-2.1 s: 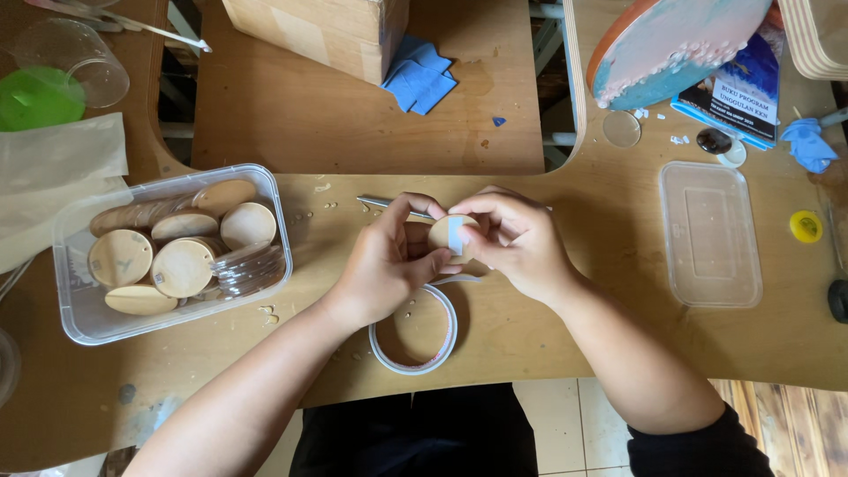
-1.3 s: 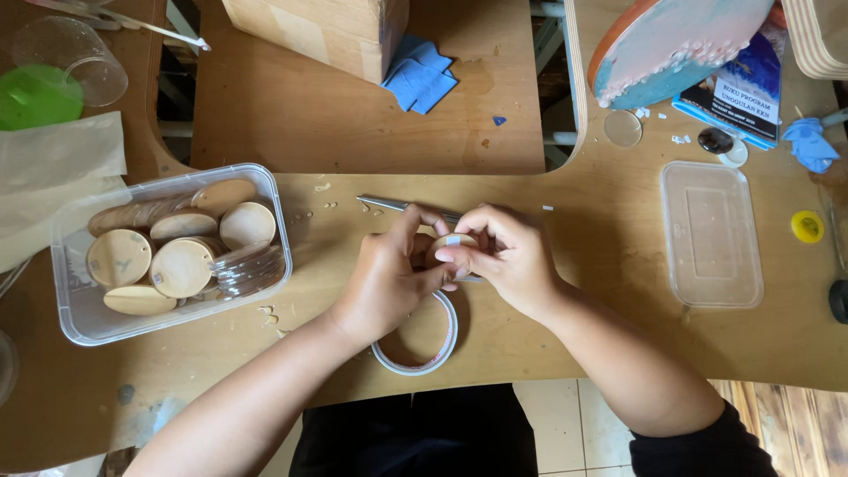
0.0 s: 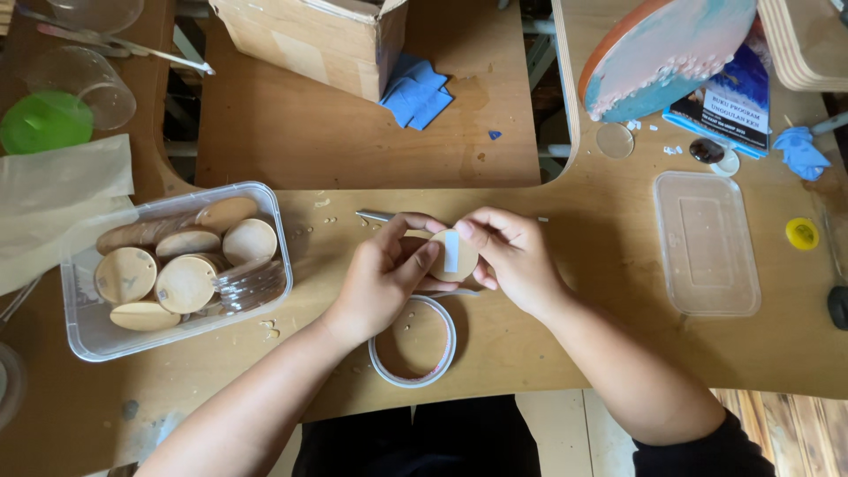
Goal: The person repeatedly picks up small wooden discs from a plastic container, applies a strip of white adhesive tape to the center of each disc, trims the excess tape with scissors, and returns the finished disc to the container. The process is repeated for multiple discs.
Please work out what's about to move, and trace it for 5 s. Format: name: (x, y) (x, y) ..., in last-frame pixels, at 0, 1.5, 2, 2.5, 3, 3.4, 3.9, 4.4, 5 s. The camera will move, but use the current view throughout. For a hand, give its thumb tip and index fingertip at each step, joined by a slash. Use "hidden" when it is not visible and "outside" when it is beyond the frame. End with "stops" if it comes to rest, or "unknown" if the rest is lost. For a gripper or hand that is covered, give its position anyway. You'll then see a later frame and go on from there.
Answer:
round wooden disc with tape strip: (452, 256) (450, 256) (447, 255) (393, 252) hidden hidden hidden hidden hidden
left hand: (439, 245)/(450, 226) (461, 270)/(453, 230) (432, 243)/(446, 221) (368, 249)/(373, 235) (236, 239)/(244, 240) (258, 233)/(253, 250) (239, 244)/(252, 216) (250, 240)/(254, 219) (264, 221)/(253, 215)
right hand: (464, 223)/(455, 235) (456, 235)/(456, 240) (463, 236)/(452, 231) (476, 236)/(462, 224) (472, 234)/(458, 229) (470, 235)/(458, 231) (469, 237)/(457, 234) (469, 236)/(457, 230) (473, 230)/(462, 226)

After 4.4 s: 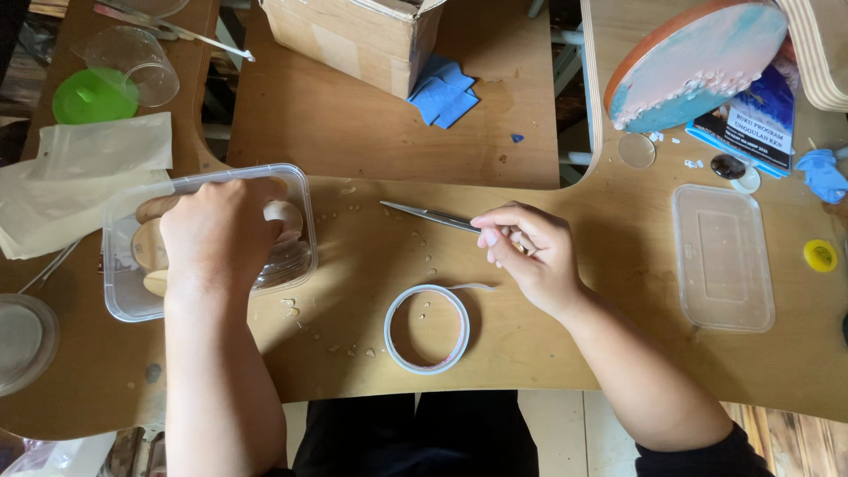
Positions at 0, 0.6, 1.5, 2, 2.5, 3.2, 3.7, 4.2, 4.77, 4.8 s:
round wooden disc with small hole: (281, 220) (282, 218) (336, 172) (462, 227) (475, 250) (471, 225) (475, 229) (472, 228) (475, 241) (474, 240)
left hand: (277, 222)/(282, 202) (292, 204)/(282, 198) (318, 158)/(304, 162) (442, 231)/(443, 206) (472, 272)/(471, 261) (458, 233)/(462, 232) (464, 240)/(469, 236) (448, 228)/(448, 214) (461, 233)/(479, 241) (462, 232)/(480, 240)
right hand: (489, 232)/(478, 225) (494, 226)/(483, 222) (493, 224)/(482, 221) (478, 231)/(473, 224) (484, 224)/(485, 218) (483, 240)/(476, 195) (496, 230)/(495, 218) (479, 250)/(483, 213) (467, 247)/(482, 221) (469, 245)/(485, 225)

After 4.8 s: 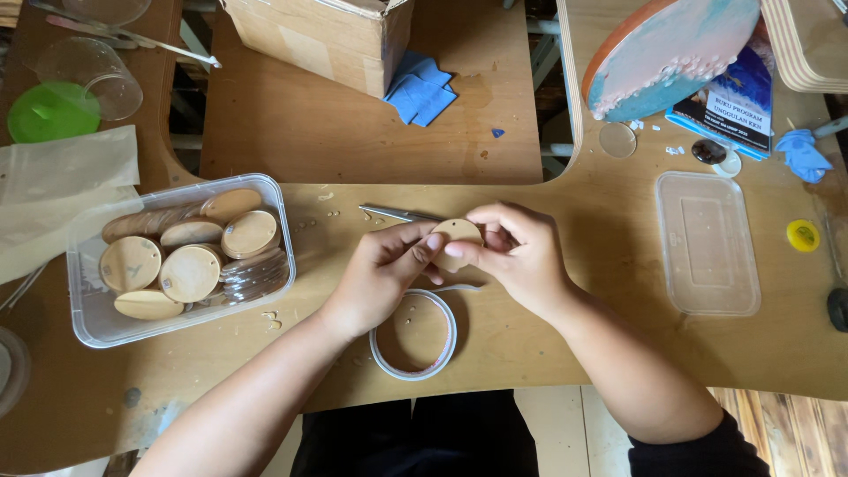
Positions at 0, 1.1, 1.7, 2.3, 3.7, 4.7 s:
round wooden disc with small hole: (456, 244) (452, 242) (447, 250) (455, 261) (448, 257) (454, 242)
left hand: (445, 235)/(464, 241) (463, 266)/(461, 235) (462, 269)/(457, 243) (467, 282)/(463, 254) (462, 272)/(452, 250) (436, 252)/(460, 233)
right hand: (453, 247)/(469, 225) (473, 225)/(465, 230) (455, 249)/(457, 226) (451, 247)/(459, 237) (462, 232)/(473, 252) (471, 222)/(474, 229)

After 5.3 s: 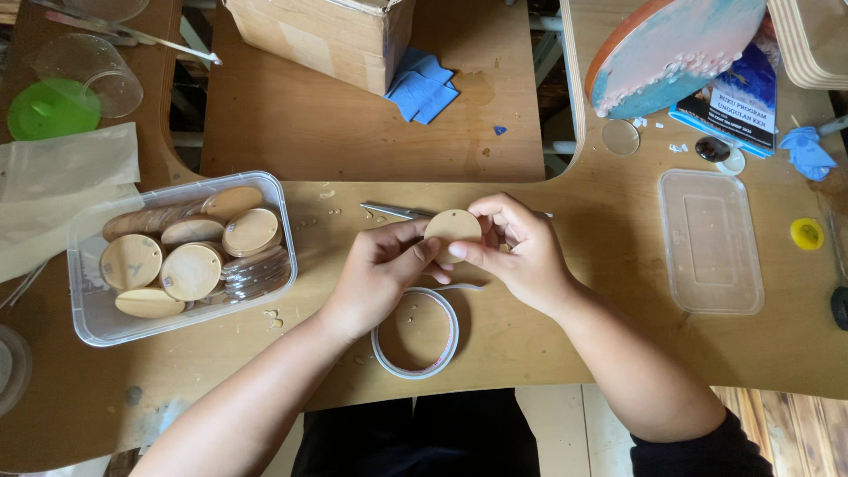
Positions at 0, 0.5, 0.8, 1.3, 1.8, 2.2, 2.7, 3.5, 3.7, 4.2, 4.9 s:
round wooden disc with small hole: (452, 236) (453, 238) (453, 238) (416, 204) (415, 204) (406, 198) (404, 195) (435, 218) (439, 217) (439, 228) (448, 229)
roll of white tape: (415, 333) (415, 333) (415, 333) (415, 333) (415, 333) (442, 315) (462, 309) (456, 306) (440, 306) (428, 318) (433, 312)
left hand: (439, 241)/(461, 232) (442, 244)/(463, 233) (441, 245)/(461, 234) (398, 212)/(418, 201) (397, 213)/(417, 201) (390, 207)/(410, 197) (385, 208)/(374, 155) (424, 221)/(433, 222) (433, 231)/(433, 225) (441, 238)/(437, 232) (437, 231)/(439, 201)
right hand: (454, 246)/(465, 222) (479, 217)/(468, 221) (480, 217)/(469, 223) (445, 316)/(485, 304) (449, 317)/(468, 312) (461, 279)/(461, 283) (466, 266)/(447, 266) (454, 265)/(443, 254) (451, 267)/(438, 258) (444, 269)/(441, 268) (452, 253)/(449, 264)

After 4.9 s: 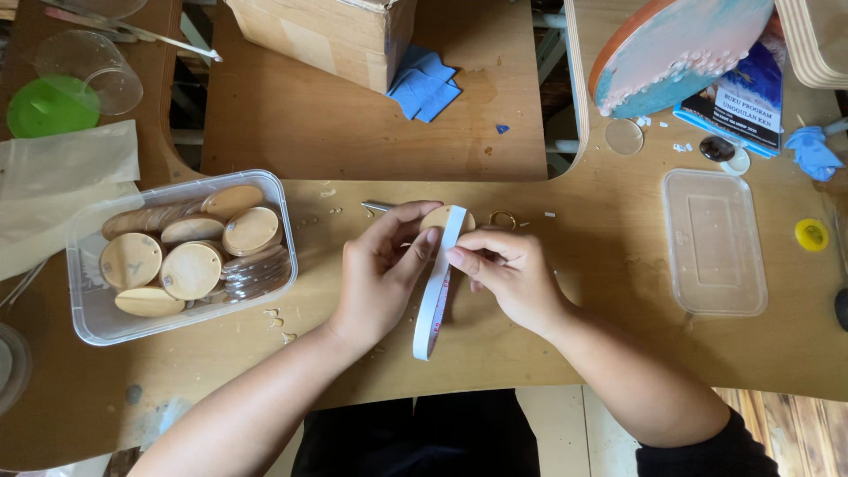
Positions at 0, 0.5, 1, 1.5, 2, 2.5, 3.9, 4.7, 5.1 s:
roll of white tape: (432, 311) (449, 317) (449, 322) stops
left hand: (437, 230)/(439, 200) (432, 232)/(440, 208) (434, 233)/(447, 206) (432, 231)/(444, 208) (429, 231)/(441, 210) (424, 228)/(435, 208) (441, 233)/(441, 222) stops

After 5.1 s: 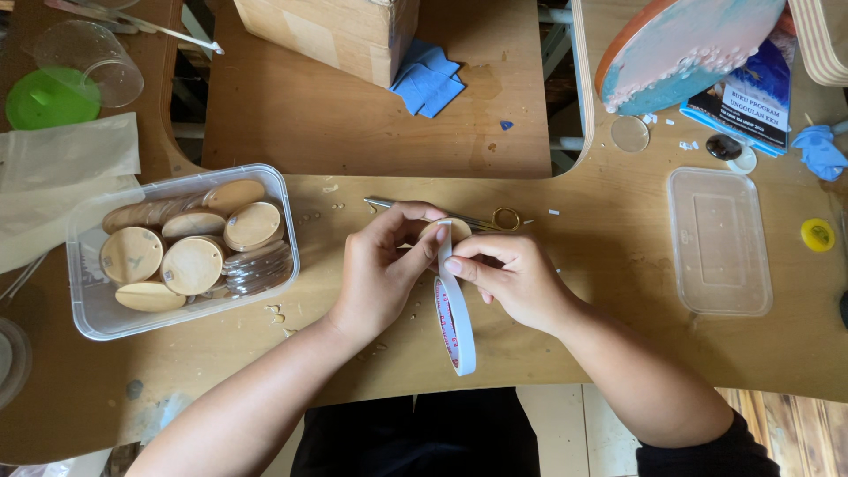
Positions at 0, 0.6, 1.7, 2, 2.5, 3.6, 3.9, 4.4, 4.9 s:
left hand: (448, 231)/(446, 219) (449, 231)/(449, 220) (451, 232)/(453, 220) (453, 232)/(454, 220) (450, 232)/(453, 221) (429, 222)/(445, 205) (437, 226)/(453, 212) (438, 232)/(452, 218) (453, 232)/(453, 224)

